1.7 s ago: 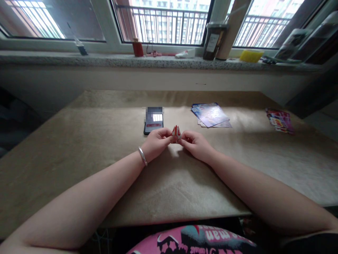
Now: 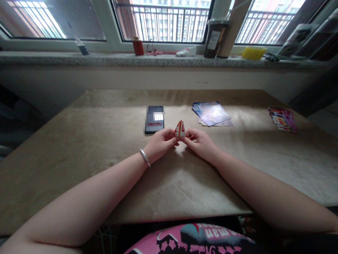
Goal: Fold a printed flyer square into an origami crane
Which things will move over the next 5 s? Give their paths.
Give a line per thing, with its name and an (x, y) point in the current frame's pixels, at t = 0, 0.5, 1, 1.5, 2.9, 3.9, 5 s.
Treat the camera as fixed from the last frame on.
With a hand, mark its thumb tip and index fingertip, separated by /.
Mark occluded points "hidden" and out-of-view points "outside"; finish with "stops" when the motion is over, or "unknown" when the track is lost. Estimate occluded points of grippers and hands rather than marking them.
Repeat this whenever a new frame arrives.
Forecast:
red and white origami crane: (180, 131) (182, 136) (180, 141) (179, 144) (180, 146) (179, 147) (178, 143)
left hand: (184, 139)/(179, 138) (184, 144)/(182, 141) (184, 144)/(178, 145) (182, 147)/(175, 149) (181, 149)/(177, 150) (186, 147)/(181, 147) (184, 141)/(180, 143)
right hand: (180, 138)/(184, 142) (183, 136)/(187, 129) (183, 138)/(186, 137) (182, 140)/(183, 139) (182, 144)/(183, 141) (186, 143)/(184, 144) (186, 141)/(184, 143)

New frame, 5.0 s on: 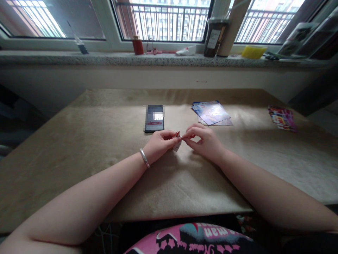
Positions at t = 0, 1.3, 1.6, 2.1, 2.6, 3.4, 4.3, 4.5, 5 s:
red and white origami crane: (177, 142) (176, 138) (177, 137) (176, 138) (177, 134) (179, 132) (182, 137) (181, 135) (181, 134)
left hand: (183, 140)/(179, 142) (184, 139)/(177, 140) (183, 139)/(179, 140) (182, 135)/(178, 140) (183, 136)/(178, 139) (183, 139)/(180, 125) (181, 139)/(182, 137) (182, 136)/(178, 130) (179, 135)/(177, 135)
right hand: (185, 139)/(184, 141) (182, 141)/(186, 143) (180, 139)/(182, 140) (179, 139)/(181, 139) (179, 138)/(182, 140) (180, 137)/(182, 139) (185, 131)/(185, 133) (186, 130)/(188, 133) (186, 128)/(188, 133)

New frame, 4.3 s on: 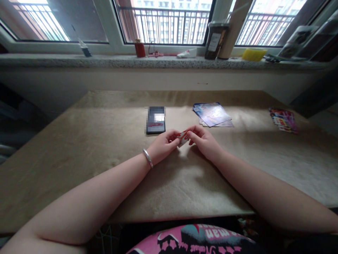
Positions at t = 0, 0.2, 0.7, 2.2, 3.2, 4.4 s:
left hand: (183, 141)/(183, 139) (183, 138)/(179, 132) (181, 137)/(179, 136) (185, 143)/(186, 138) (179, 136)/(178, 140) (180, 134)/(174, 132)
right hand: (186, 133)/(186, 135) (188, 131)/(190, 135) (188, 130)/(189, 134) (186, 139)/(187, 140) (188, 138)/(186, 139) (192, 130)/(197, 132)

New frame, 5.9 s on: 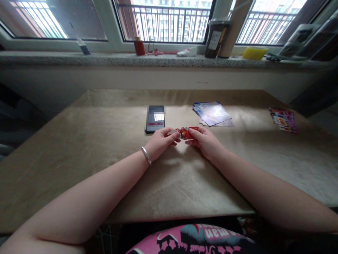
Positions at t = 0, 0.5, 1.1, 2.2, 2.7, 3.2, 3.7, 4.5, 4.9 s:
red and white origami crane: (184, 133) (183, 133) (183, 135) (183, 135) (183, 135) (182, 132) (183, 127) (183, 125) (185, 125)
left hand: (183, 134)/(181, 135) (180, 134)/(177, 136) (184, 135)/(180, 137) (179, 133)/(179, 136) (179, 134)/(178, 138) (177, 130)/(178, 135) (174, 125)/(177, 129) (173, 124)/(175, 129) (172, 122)/(173, 131)
right hand: (187, 130)/(185, 131) (185, 132)/(182, 132) (182, 134)/(182, 135) (186, 134)/(183, 134) (187, 135)/(184, 135) (186, 132)/(182, 132) (189, 126)/(184, 128) (191, 123)/(192, 128) (196, 120)/(200, 128)

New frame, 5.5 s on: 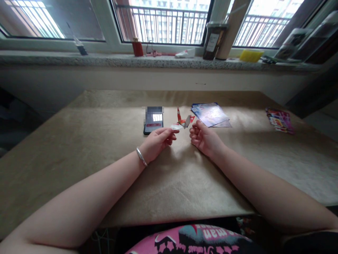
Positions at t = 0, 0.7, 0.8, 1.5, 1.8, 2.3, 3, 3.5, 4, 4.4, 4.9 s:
red and white origami crane: (184, 122) (184, 121) (183, 118) (173, 111) stops
blue and red printed flyer square: hidden hidden hidden hidden hidden hidden (202, 117) (196, 118) (194, 116) (197, 116) (196, 119)
left hand: (174, 128)/(177, 133) (178, 143)/(181, 144) (178, 146)/(180, 146) stops
right hand: (194, 119)/(194, 127) (191, 121)/(194, 124) (190, 117)/(193, 119) (179, 109)/(178, 110) (178, 114)/(179, 111) (188, 123)/(186, 123) (206, 126)/(206, 121) (204, 129)/(204, 130) (209, 125)/(204, 124) (207, 126)/(208, 128) (205, 130)/(201, 131)

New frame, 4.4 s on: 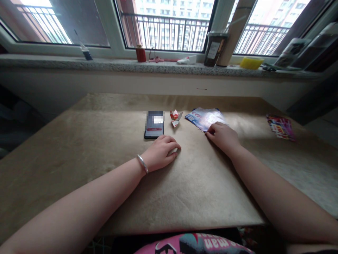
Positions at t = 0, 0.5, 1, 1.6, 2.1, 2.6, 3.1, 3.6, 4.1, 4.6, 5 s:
blue and red printed flyer square: (198, 122) (197, 125) (191, 133) (188, 147) (188, 153) (186, 158) (185, 156) (184, 154) stops
left hand: (176, 154)/(180, 150) (177, 153)/(181, 150) (177, 153)/(182, 149) (181, 156)/(180, 142) (184, 161)/(186, 151) (184, 159)/(190, 154) (184, 159)/(189, 154) (176, 155)/(179, 152) (176, 158)/(181, 153) (176, 156)/(178, 154) (176, 155)/(177, 151)
right hand: (207, 133)/(209, 135) (206, 137)/(202, 137) (199, 150)/(201, 152) (202, 163)/(204, 163) (198, 150)/(197, 152) (190, 148)/(188, 150) (192, 152)/(191, 152) (197, 155)/(189, 153) (198, 147)/(189, 147) (199, 148)/(188, 149) (198, 151)/(187, 150)

